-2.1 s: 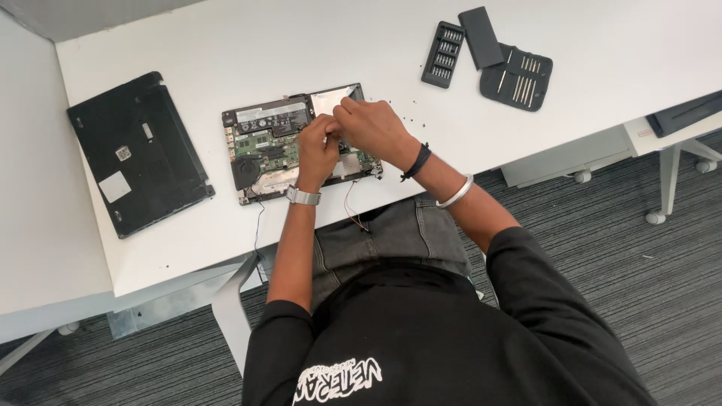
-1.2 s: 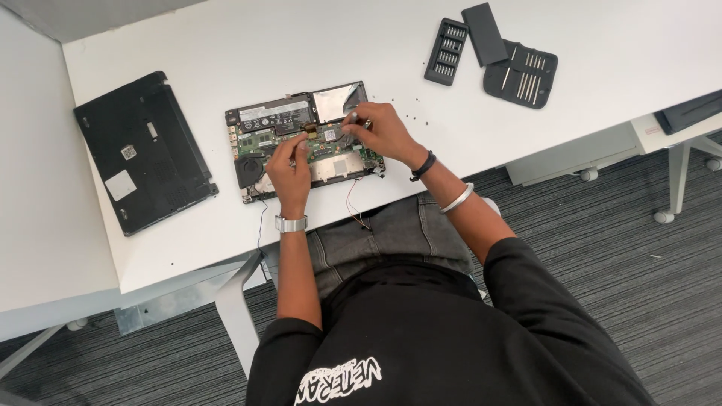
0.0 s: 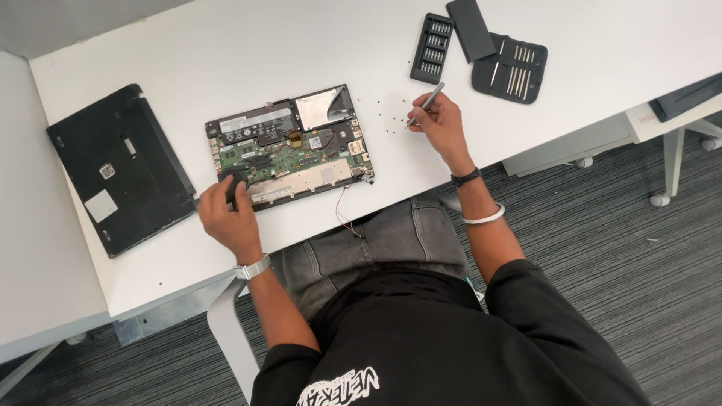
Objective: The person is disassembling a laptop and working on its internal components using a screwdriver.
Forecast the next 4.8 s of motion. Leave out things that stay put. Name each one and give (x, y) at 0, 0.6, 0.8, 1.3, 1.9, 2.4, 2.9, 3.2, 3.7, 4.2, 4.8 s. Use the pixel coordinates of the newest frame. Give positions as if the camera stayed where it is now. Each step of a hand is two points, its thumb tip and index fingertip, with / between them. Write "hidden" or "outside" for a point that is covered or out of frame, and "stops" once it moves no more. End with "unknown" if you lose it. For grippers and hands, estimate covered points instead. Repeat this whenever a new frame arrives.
open laptop with exposed motherboard: (289, 148) (289, 149) (286, 153) (290, 157) (294, 157) (293, 163) (270, 149) stops
silver precision screwdriver: (425, 105) (363, 133) (336, 147) (305, 152) (364, 163) (358, 164) (321, 119) (319, 112) (333, 118) (326, 136) (364, 130)
left hand: (241, 185)/(231, 178) (253, 210)/(239, 202) (261, 217)/(246, 210) (275, 229)/(265, 227) (239, 187)/(215, 169) (230, 195)/(218, 182) (239, 219)/(230, 214) (246, 221)/(238, 219) (240, 217)/(239, 217) (241, 219)/(240, 218) (228, 210)/(227, 213)
right hand: (416, 108)/(416, 104) (356, 138)/(352, 136) (329, 155)/(326, 151) (298, 158)/(296, 158) (352, 162)/(364, 171) (346, 168)/(348, 169) (313, 127)/(323, 134) (310, 118)/(317, 127) (327, 114)/(322, 123) (325, 129)/(317, 141) (355, 133)/(360, 144)

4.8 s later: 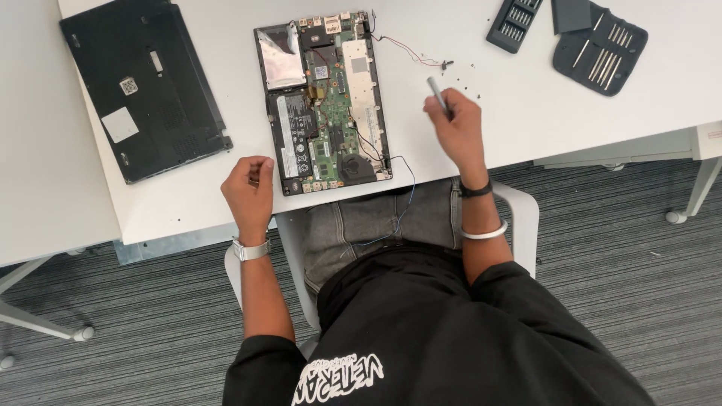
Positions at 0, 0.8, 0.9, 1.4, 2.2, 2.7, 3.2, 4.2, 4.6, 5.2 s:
silver precision screwdriver: (439, 97) (397, 143) (396, 143) (390, 218) (425, 165) (437, 166) (435, 62) (389, 75) (388, 75) (399, 99)
thin blue wire: (398, 221) (398, 231) (398, 231) (396, 234) (367, 191) (341, 195) (318, 192) (353, 217) stops
red wire with small black connector: (413, 52) (413, 52) (413, 52) (413, 52) (413, 52) (413, 52) (405, 52) (378, 79) stops
left hand: (269, 159)/(266, 161) (268, 160)/(264, 163) (268, 161)/(265, 163) (264, 162)/(263, 166) (328, 193)/(343, 174) (305, 211)/(309, 202) (270, 187)/(273, 182) (378, 124)/(376, 112) (370, 112)/(375, 112) (363, 109)/(363, 106)
right hand: (428, 98)/(429, 112) (381, 156)/(383, 155) (382, 157)/(384, 155) (402, 232)/(393, 215) (402, 165)/(394, 171) (435, 159)/(417, 148) (428, 67)/(435, 63) (386, 91)/(384, 96) (381, 86)/(380, 100) (390, 112)/(389, 121)

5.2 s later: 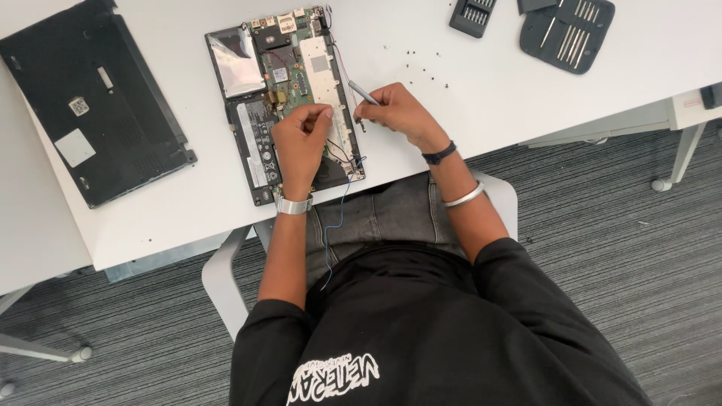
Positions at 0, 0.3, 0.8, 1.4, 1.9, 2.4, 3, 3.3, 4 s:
silver precision screwdriver: (365, 96) (362, 105) (363, 107) (367, 115) (366, 116) (365, 119) (364, 121) (364, 123) (369, 117)
left hand: (328, 110)/(328, 107) (333, 84)/(341, 60) (345, 103)/(346, 93) (345, 111)/(345, 99) (344, 117)/(345, 106) (344, 119)/(343, 111) (340, 120)/(341, 116) stops
right hand: (358, 110)/(358, 119) (353, 120)/(356, 125) (352, 125)/(357, 126) (362, 130)/(360, 123) (358, 129)/(360, 127) (359, 129)/(356, 123) (357, 130)/(354, 123) (356, 131)/(355, 125) (362, 123)/(354, 117)

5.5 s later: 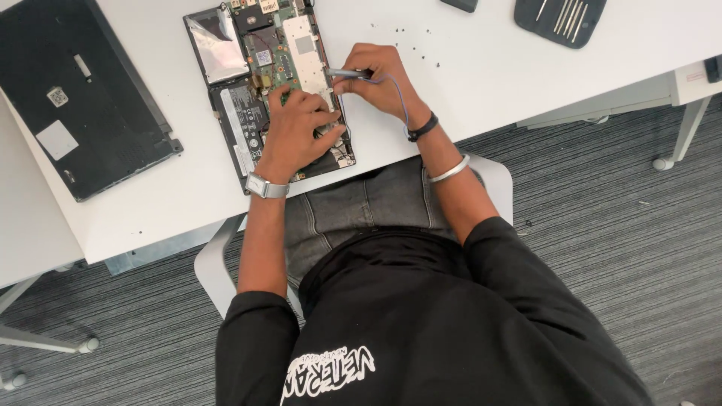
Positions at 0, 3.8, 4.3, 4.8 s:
silver precision screwdriver: (350, 73) hidden (328, 13) (332, 4)
thin blue wire: (378, 80) (301, 29) (311, 32) (320, 47)
left hand: (341, 131)/(336, 121) (350, 132)/(331, 95) stops

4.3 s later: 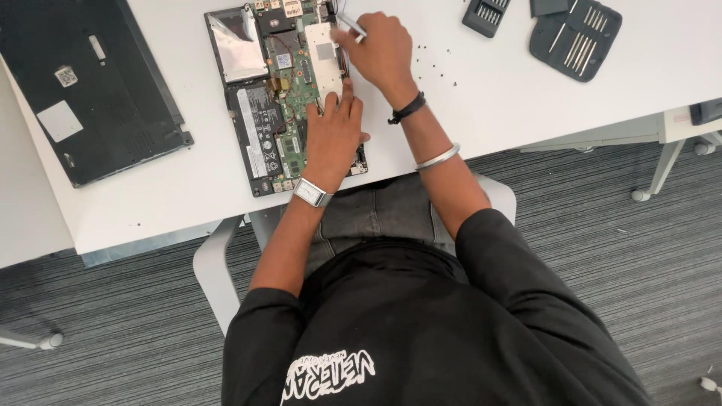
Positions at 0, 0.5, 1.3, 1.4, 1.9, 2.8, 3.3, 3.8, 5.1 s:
silver precision screwdriver: (353, 26) (358, 18) (384, 14) (368, 30) (366, 39) (439, 8) (493, 27) (467, 32) (373, 24)
thin blue wire: (343, 45) (351, 62) (412, 132) (412, 132) (412, 132) (409, 84) (422, 93) (410, 95) (395, 113)
left hand: (365, 140)/(352, 103) (365, 141)/(351, 105) (343, 113)/(341, 98) (320, 68)/(317, 53) (331, 25)/(335, 27) (360, 59)/(351, 33) (400, 98)/(399, 94) (402, 98)/(398, 90) (317, 1)/outside
right hand: (338, 26)/(359, 43) (343, 27)/(343, 35) (371, 20)/(362, 34) (355, 36)/(349, 51) (351, 44)/(344, 52) (427, 5)/(398, 10) (466, 32)/(444, 36) (425, 44)/(414, 27) (366, 22)/(373, 30)

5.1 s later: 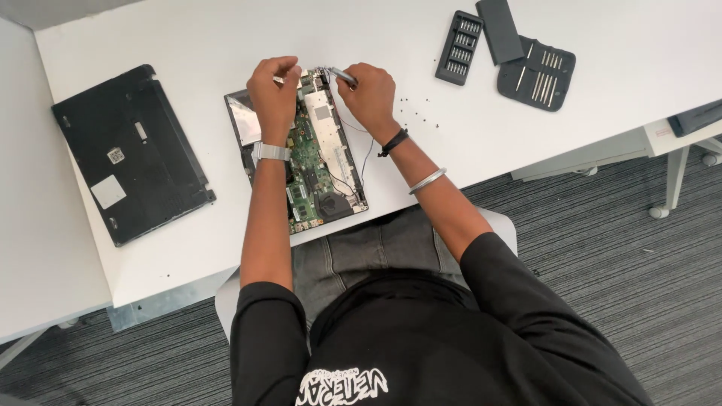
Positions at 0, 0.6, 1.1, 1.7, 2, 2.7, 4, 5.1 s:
open laptop with exposed motherboard: (298, 152) (301, 157) (301, 176) (308, 192) stops
silver precision screwdriver: (344, 77) (349, 80) (348, 86) (340, 93) (339, 94) (335, 92) (328, 86) (342, 103)
thin blue wire: (371, 144) (371, 143) (380, 156) (372, 165) (372, 165) (365, 164) (357, 156) (354, 173)
left hand: (296, 65)/(294, 59) (314, 76)/(309, 73) (312, 92)/(298, 100) (314, 105)/(299, 108) (313, 104)/(299, 108) (313, 105)/(307, 104) (316, 94)/(311, 96) (316, 95)/(309, 95)
right hand: (338, 76)/(345, 81) (345, 87)/(352, 92) (345, 96)/(350, 109) (336, 103)/(338, 119) (335, 105)/(337, 121) (329, 104)/(328, 115) (320, 101)/(333, 108) (325, 123)/(332, 118)

